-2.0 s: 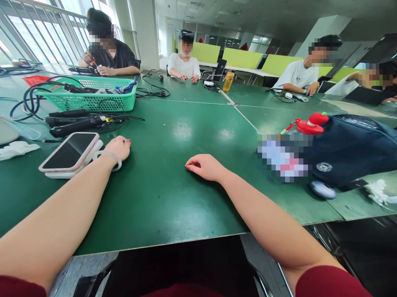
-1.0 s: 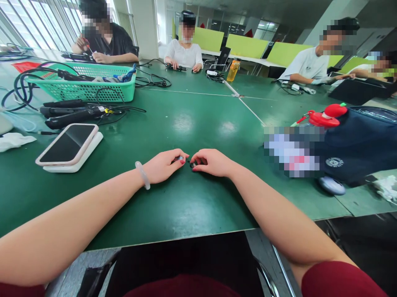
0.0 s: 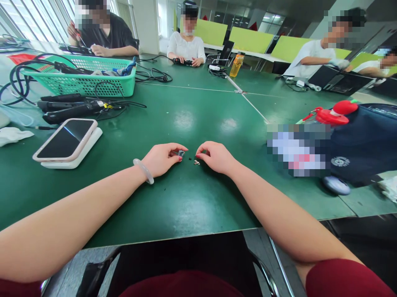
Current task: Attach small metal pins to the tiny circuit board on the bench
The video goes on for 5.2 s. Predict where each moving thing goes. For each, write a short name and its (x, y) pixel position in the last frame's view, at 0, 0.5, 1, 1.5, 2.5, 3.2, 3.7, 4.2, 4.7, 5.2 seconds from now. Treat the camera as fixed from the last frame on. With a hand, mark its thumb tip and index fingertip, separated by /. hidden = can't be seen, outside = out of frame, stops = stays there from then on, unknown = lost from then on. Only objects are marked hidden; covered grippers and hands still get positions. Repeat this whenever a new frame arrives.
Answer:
left hand: (181, 157)/(186, 151) (185, 158)/(187, 149) (185, 157)/(189, 149) (186, 161)/(192, 143) (184, 162)/(196, 144) (184, 159)/(188, 154) stops
right hand: (197, 155)/(197, 158) (196, 150)/(190, 150) (190, 156)/(190, 153) (191, 157)/(190, 150) (189, 159)/(185, 160) (197, 164)/(199, 165) (199, 160)/(200, 164) (202, 156)/(201, 159) (200, 165)/(200, 167) (199, 163)/(200, 166)

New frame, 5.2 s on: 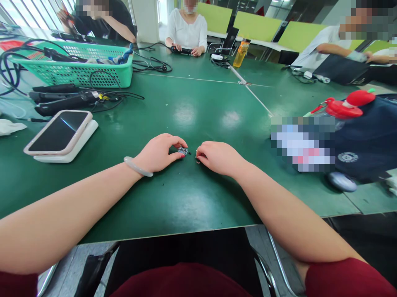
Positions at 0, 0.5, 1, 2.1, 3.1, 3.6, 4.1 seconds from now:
left hand: (184, 154)/(185, 149) (188, 162)/(185, 154) (186, 160)/(185, 152) (185, 160)/(185, 152) (190, 159)/(185, 151) (189, 159)/(185, 151) (184, 154)/(181, 148)
right hand: (199, 158)/(200, 161) (190, 155)/(189, 156) (198, 158)/(198, 161) (189, 163)/(194, 163) (189, 150)/(187, 153) (189, 152)/(190, 152) (191, 154)/(188, 152)

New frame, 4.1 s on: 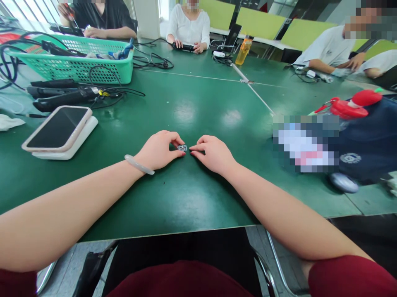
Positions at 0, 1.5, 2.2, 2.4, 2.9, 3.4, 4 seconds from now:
small metal pin: hidden hidden (198, 150) (198, 154) (198, 155) (190, 152) hidden
left hand: (186, 152)/(182, 147) (192, 150)/(187, 145) (191, 150)/(187, 145) (191, 154)/(188, 147) (191, 158)/(188, 149) stops
right hand: (193, 152)/(190, 150) (192, 148)/(192, 148) (201, 151)/(202, 150) (200, 151)/(201, 154) (202, 153)/(201, 156) (194, 151)/(192, 154) (193, 151)/(190, 149)

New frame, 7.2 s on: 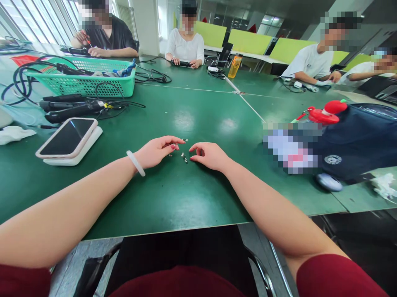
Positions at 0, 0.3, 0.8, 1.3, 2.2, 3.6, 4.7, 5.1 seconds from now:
tiny circuit board: hidden hidden hidden hidden (183, 151) (173, 147) (179, 151) (179, 152)
left hand: (179, 147)/(184, 143) (180, 148)/(184, 144) (183, 151)/(184, 149) (178, 146)/(181, 146) (184, 156)/(187, 146) (176, 150)/(181, 147) (180, 154)/(181, 149) (180, 156)/(183, 150)
right hand: (191, 158)/(190, 153) (193, 149)/(189, 137) (194, 150)/(185, 147) (187, 160)/(187, 160) (187, 149)/(186, 142) (187, 154)/(185, 151) (187, 148)/(184, 152) (183, 151)/(182, 154)

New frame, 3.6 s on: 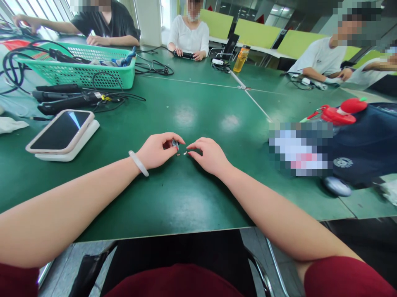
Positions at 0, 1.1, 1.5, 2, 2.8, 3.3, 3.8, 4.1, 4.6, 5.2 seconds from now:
tiny circuit board: (174, 144) (180, 148) (180, 149) (174, 140) (179, 147) (180, 150) (181, 150) (183, 150) (184, 149) (182, 146)
left hand: (177, 148)/(183, 144) (182, 152)/(183, 147) (182, 154)/(185, 148) (176, 144)/(176, 138) (180, 151)/(179, 145) (183, 155)/(181, 149) (182, 154)/(181, 148) (183, 155)/(182, 149) (185, 154)/(183, 148) (185, 151)/(182, 146)
right hand: (189, 152)/(186, 149) (190, 146)/(185, 150) (185, 149)/(183, 152) (182, 157)/(179, 154) (186, 147)/(184, 151) (185, 149)/(183, 151) (198, 161)/(197, 160) (195, 154)/(195, 157) (193, 145)/(186, 146) (189, 146)/(186, 148)

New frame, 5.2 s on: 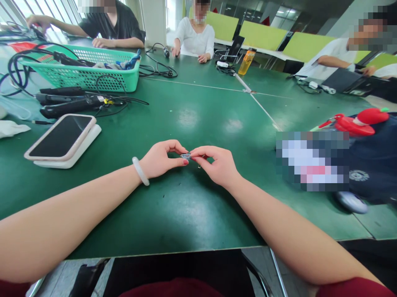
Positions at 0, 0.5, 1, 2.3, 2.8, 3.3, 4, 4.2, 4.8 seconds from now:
left hand: (189, 163)/(185, 156) (189, 163)/(186, 155) (190, 162)/(187, 155) (188, 168)/(188, 162) (189, 169)/(188, 162) (189, 164)/(187, 158) (185, 160)/(188, 154) (161, 143)/(165, 140) (124, 130)/(120, 133)
right hand: (193, 157)/(190, 159) (193, 158)/(188, 159) (198, 165)/(204, 167) (200, 158)/(198, 162) (193, 161)/(191, 164) (192, 160)/(192, 158) (183, 163)/(188, 162) (196, 154)/(195, 157) (203, 154)/(199, 158)

